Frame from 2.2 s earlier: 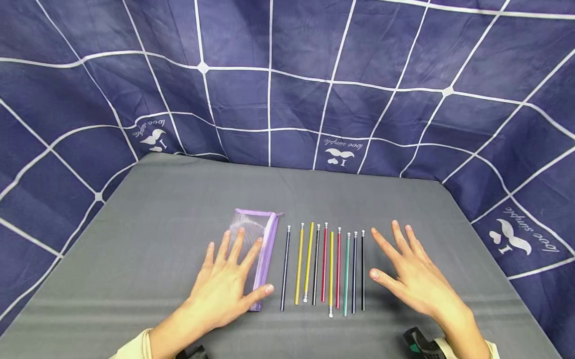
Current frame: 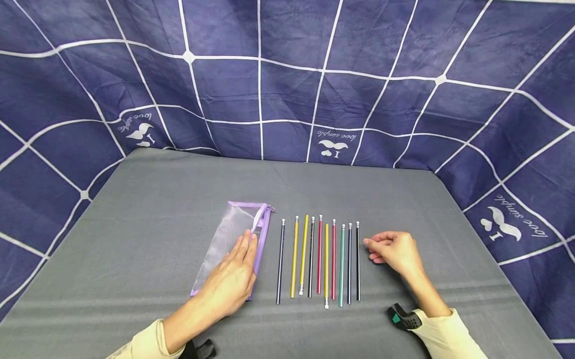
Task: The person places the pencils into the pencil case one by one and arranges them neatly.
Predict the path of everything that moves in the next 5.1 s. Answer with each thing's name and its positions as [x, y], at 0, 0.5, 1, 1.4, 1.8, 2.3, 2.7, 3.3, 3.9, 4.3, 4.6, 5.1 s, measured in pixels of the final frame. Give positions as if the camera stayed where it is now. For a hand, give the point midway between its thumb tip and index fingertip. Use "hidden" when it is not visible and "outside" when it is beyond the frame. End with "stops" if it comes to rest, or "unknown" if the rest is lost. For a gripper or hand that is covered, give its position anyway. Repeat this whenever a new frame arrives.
black pencil: [358, 261] [358, 261] [358, 261] [359, 260] [360, 261] [363, 260] [357, 256] [346, 252] [334, 251] [325, 249] [318, 250] [304, 251]
right hand: [367, 244] [359, 252] [358, 253] [357, 254] [358, 255] [362, 254] [357, 249] [346, 246] [333, 244] [324, 242] [316, 242] [301, 244]

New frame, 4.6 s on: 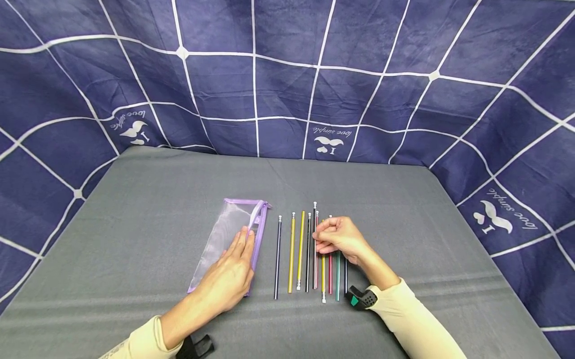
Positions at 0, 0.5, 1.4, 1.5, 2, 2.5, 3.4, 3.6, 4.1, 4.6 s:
black pencil: [314, 245] [301, 247] [285, 248] [283, 248] [273, 247] [266, 250] [252, 249] [251, 249] [232, 245] [211, 241]
right hand: [312, 238] [298, 241] [280, 241] [278, 240] [269, 239] [260, 242] [248, 236] [246, 235] stops

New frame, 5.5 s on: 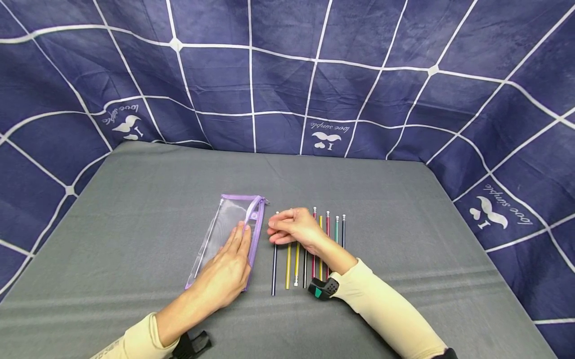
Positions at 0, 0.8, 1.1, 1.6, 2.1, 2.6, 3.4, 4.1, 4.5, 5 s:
dark blue pencil: [343, 246] [343, 246] [343, 246] [343, 246] [343, 246] [343, 246] [345, 252] [347, 253] [350, 255] [358, 251]
right hand: [264, 226] [285, 226] [295, 226] [314, 221] [330, 217] [340, 228] [341, 233] [342, 233] [344, 233] [350, 228]

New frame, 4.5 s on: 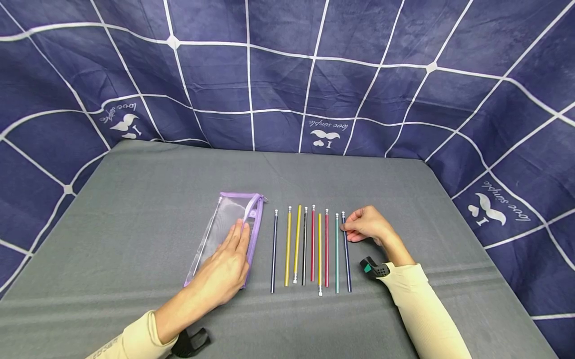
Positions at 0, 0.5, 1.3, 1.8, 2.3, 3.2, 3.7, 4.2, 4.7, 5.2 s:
dark blue pencil: [347, 251] [353, 247] [348, 243] [341, 240] [332, 236] [318, 234] [308, 233] [298, 232] [289, 229] [283, 227]
right hand: [343, 231] [349, 225] [345, 220] [338, 218] [330, 215] [318, 212] [309, 211] [301, 209] [294, 206] [288, 205]

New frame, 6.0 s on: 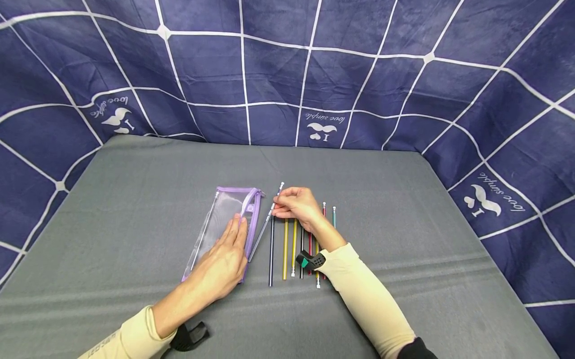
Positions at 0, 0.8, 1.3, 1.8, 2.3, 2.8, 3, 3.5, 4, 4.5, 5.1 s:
dark blue pencil: [266, 222] [251, 228] [244, 227] [207, 233] stops
right hand: [271, 201] [254, 210] [246, 214] [246, 211] [255, 210] [263, 208] [267, 209] [283, 209] [297, 208] [309, 207] [320, 206]

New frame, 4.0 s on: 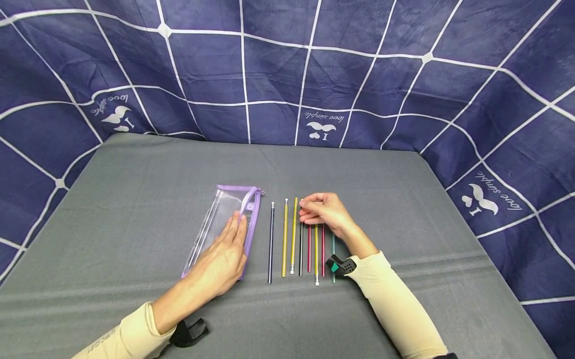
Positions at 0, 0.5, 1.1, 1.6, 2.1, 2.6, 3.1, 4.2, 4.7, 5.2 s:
teal pencil: [333, 244] [333, 244] [333, 244] [333, 244] [333, 244] [334, 244] [336, 243] [331, 234] [322, 229] [311, 225]
right hand: [297, 206] [308, 205] [319, 204] [330, 205] [330, 216] [329, 219] [331, 218] [328, 208] [320, 203] [311, 199]

